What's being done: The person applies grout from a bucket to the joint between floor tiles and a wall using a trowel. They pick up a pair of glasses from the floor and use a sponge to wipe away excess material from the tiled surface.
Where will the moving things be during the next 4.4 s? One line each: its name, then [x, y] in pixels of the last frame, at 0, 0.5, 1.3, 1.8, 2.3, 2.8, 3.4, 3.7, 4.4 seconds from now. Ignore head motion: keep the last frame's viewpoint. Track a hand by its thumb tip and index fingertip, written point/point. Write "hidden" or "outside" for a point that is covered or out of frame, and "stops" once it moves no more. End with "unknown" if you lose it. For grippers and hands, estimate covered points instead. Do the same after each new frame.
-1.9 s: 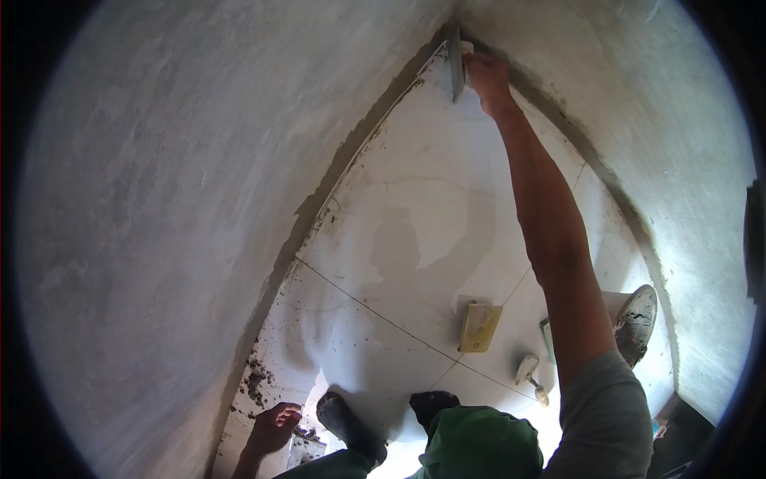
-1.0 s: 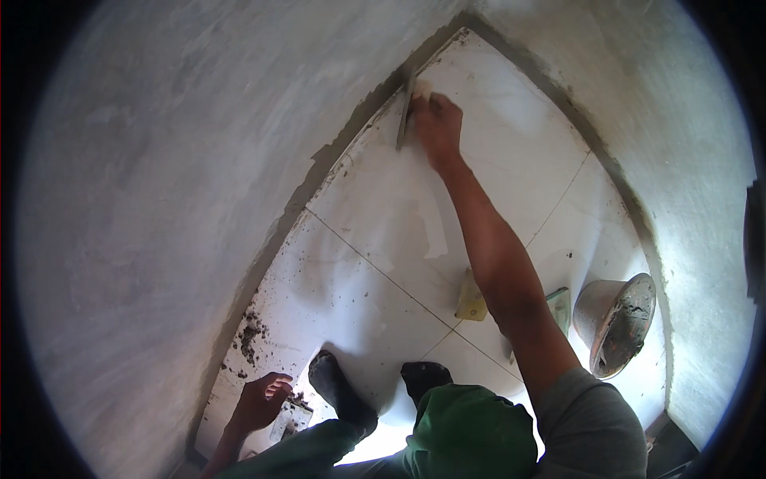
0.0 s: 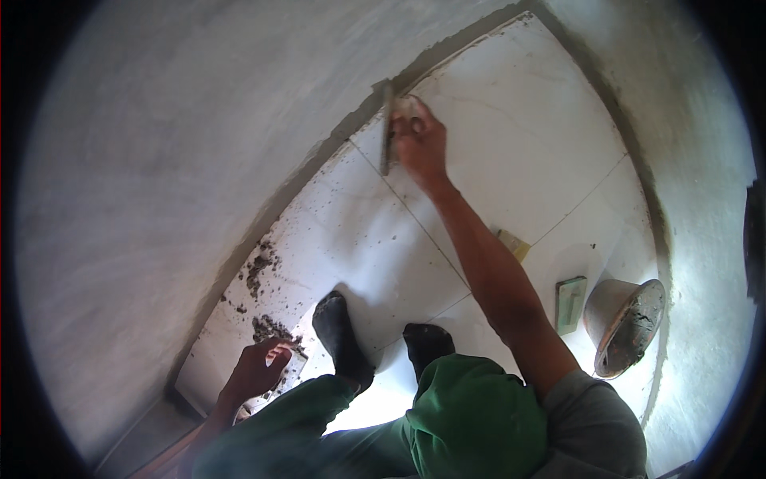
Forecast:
flat plastering trowel: [390, 127] [398, 124] [357, 141] [387, 119] [307, 209] [323, 188] [322, 222] [396, 202] [513, 225]
left hand: [287, 354]/[291, 345] [284, 361]/[286, 354] [279, 363]/[281, 354] [283, 370]/[284, 362] [283, 366]/[285, 357] [285, 368]/[287, 357] [311, 385]/[319, 378] [361, 351]/[368, 332] [308, 235]/[294, 211]
right hand: [399, 115]/[410, 102] [410, 110]/[421, 100] [354, 149]/[369, 129] [396, 109]/[409, 96] [308, 198]/[314, 175] [329, 181]/[340, 162] [325, 213]/[321, 191] [413, 193]/[403, 173] [537, 221]/[529, 198]

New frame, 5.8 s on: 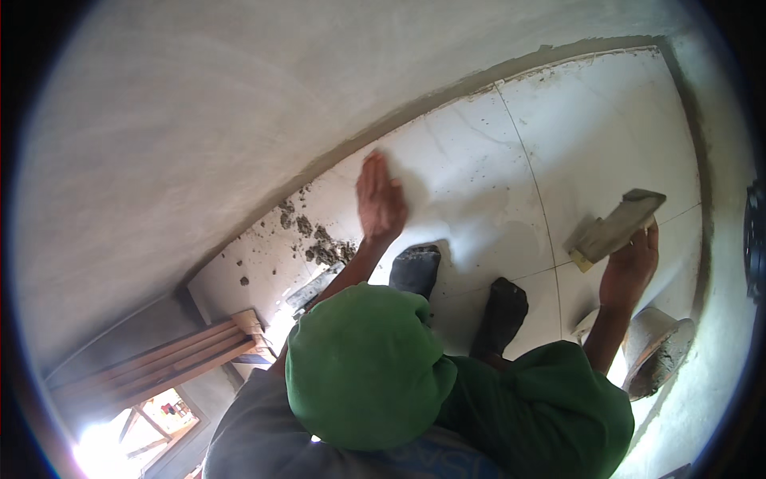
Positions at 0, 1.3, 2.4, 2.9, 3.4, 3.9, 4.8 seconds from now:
flat plastering trowel: [618, 225] [488, 132] [459, 99] [546, 75] [462, 126] [569, 68] [509, 72]
left hand: [395, 180]/[381, 154] [389, 289]/[388, 289] [361, 334]/[370, 321] [363, 324]/[372, 322] [381, 312]/[387, 313] [372, 316]/[381, 318] [384, 307]/[391, 311]
right hand: [640, 228]/[639, 205] [500, 123]/[501, 114] [469, 95]/[482, 91] [560, 72]/[564, 64] [470, 110]/[479, 91] [580, 64]/[575, 58] [520, 71]/[532, 69]

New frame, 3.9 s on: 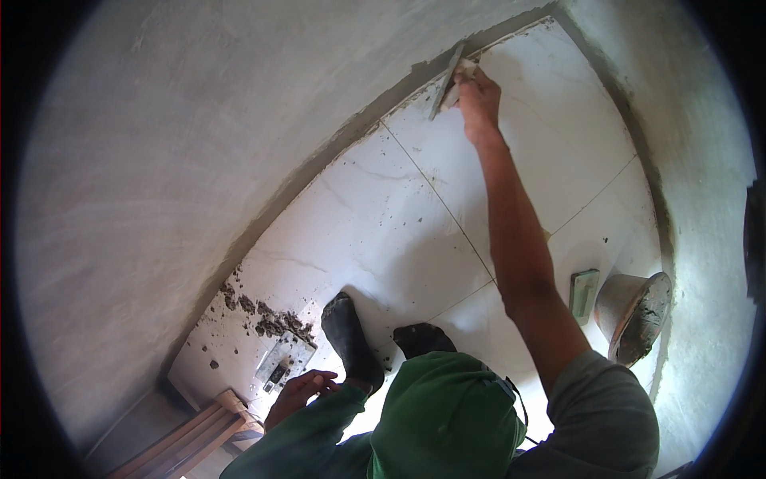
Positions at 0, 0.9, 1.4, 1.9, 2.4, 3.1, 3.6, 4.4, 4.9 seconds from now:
flat plastering trowel: [449, 80] [389, 108] [487, 48] [456, 78] [470, 79] [534, 35] [469, 69] [548, 125] [558, 51]
left hand: [324, 380]/[335, 378] [331, 369]/[342, 369] [328, 375]/[336, 371] [334, 369]/[340, 368] [331, 373]/[338, 371] [330, 370]/[338, 370] [337, 365]/[345, 368] [376, 370]/[377, 365] [374, 330]/[375, 330]
right hand: [458, 72]/[453, 67] [399, 103]/[412, 95] [496, 42]/[492, 42] [468, 70]/[464, 69] [479, 64]/[480, 59] [538, 36]/[533, 37] [477, 59]/[474, 61] [565, 125]/[553, 113] [569, 49]/[558, 47]

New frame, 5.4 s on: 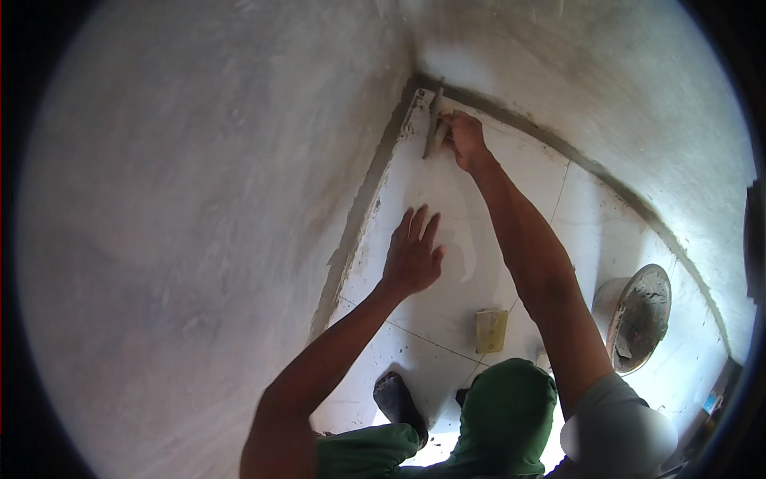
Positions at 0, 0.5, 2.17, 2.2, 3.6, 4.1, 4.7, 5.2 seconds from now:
flat plastering trowel: [434, 123] [423, 105] [437, 116] [439, 118] [421, 125] [419, 115] [405, 162] [438, 109]
left hand: [440, 250]/[437, 222] [448, 229]/[432, 202] [444, 228]/[427, 202] [444, 228]/[427, 202] [441, 228]/[423, 203] [443, 227]/[426, 202] [441, 229]/[423, 203] [456, 227]/[439, 201]
right hand: [443, 113]/[438, 116] [428, 107]/[426, 109] [446, 104]/[439, 104] [450, 106]/[444, 106] [424, 113]/[425, 116] [427, 100]/[429, 105] [414, 146]/[415, 153] [440, 102]/[444, 109]

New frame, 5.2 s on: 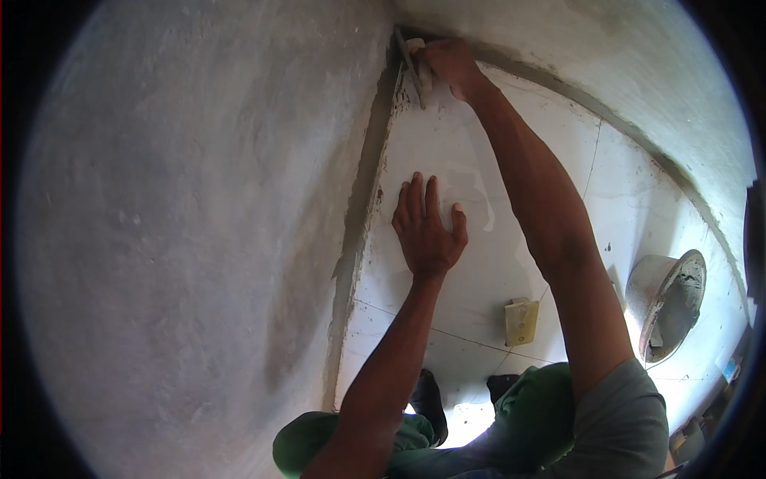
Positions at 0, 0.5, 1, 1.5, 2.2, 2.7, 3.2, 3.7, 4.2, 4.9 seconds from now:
flat plastering trowel: [412, 67] [394, 135] [387, 124] [378, 140] [373, 107] [382, 70] [407, 72] [384, 71] [395, 84] [383, 188]
left hand: [456, 208]/[431, 179] [450, 253]/[433, 230] [477, 292]/[460, 271] stops
right hand: [413, 58]/[419, 65] [391, 117]/[396, 128] [394, 106]/[393, 102] [385, 113]/[391, 120] [380, 95]/[393, 100] [393, 58]/[399, 62] [421, 56]/[417, 61] [390, 56]/[398, 60] [403, 72]/[406, 79] [389, 169]/[390, 170]

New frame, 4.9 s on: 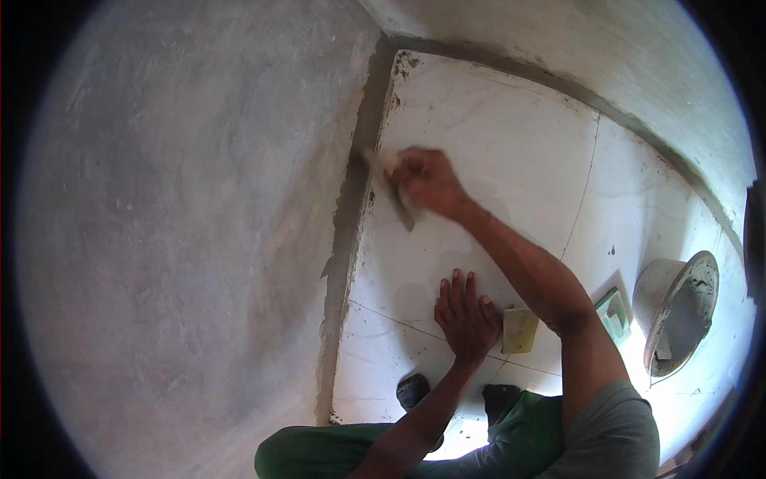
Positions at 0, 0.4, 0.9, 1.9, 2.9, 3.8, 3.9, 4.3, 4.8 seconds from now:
flat plastering trowel: [389, 187] [413, 75] [384, 132] [372, 298] [348, 321] [339, 328] [345, 354] [359, 192] [378, 167]
left hand: [485, 299]/[469, 275] [487, 298]/[471, 276] [484, 297]/[468, 273] [372, 445]/[371, 443] [373, 445]/[376, 447] [379, 439]/[383, 442] [381, 436]/[385, 437] [378, 437]/[380, 438] [374, 431]/[376, 433]
right hand: [394, 168]/[397, 170] [417, 58]/[421, 63] [384, 117]/[392, 119] [372, 287]/[376, 282] [349, 310]/[353, 295] [340, 320]/[340, 305] [343, 340]/[341, 324] [367, 179]/[373, 169] [386, 155]/[391, 144]

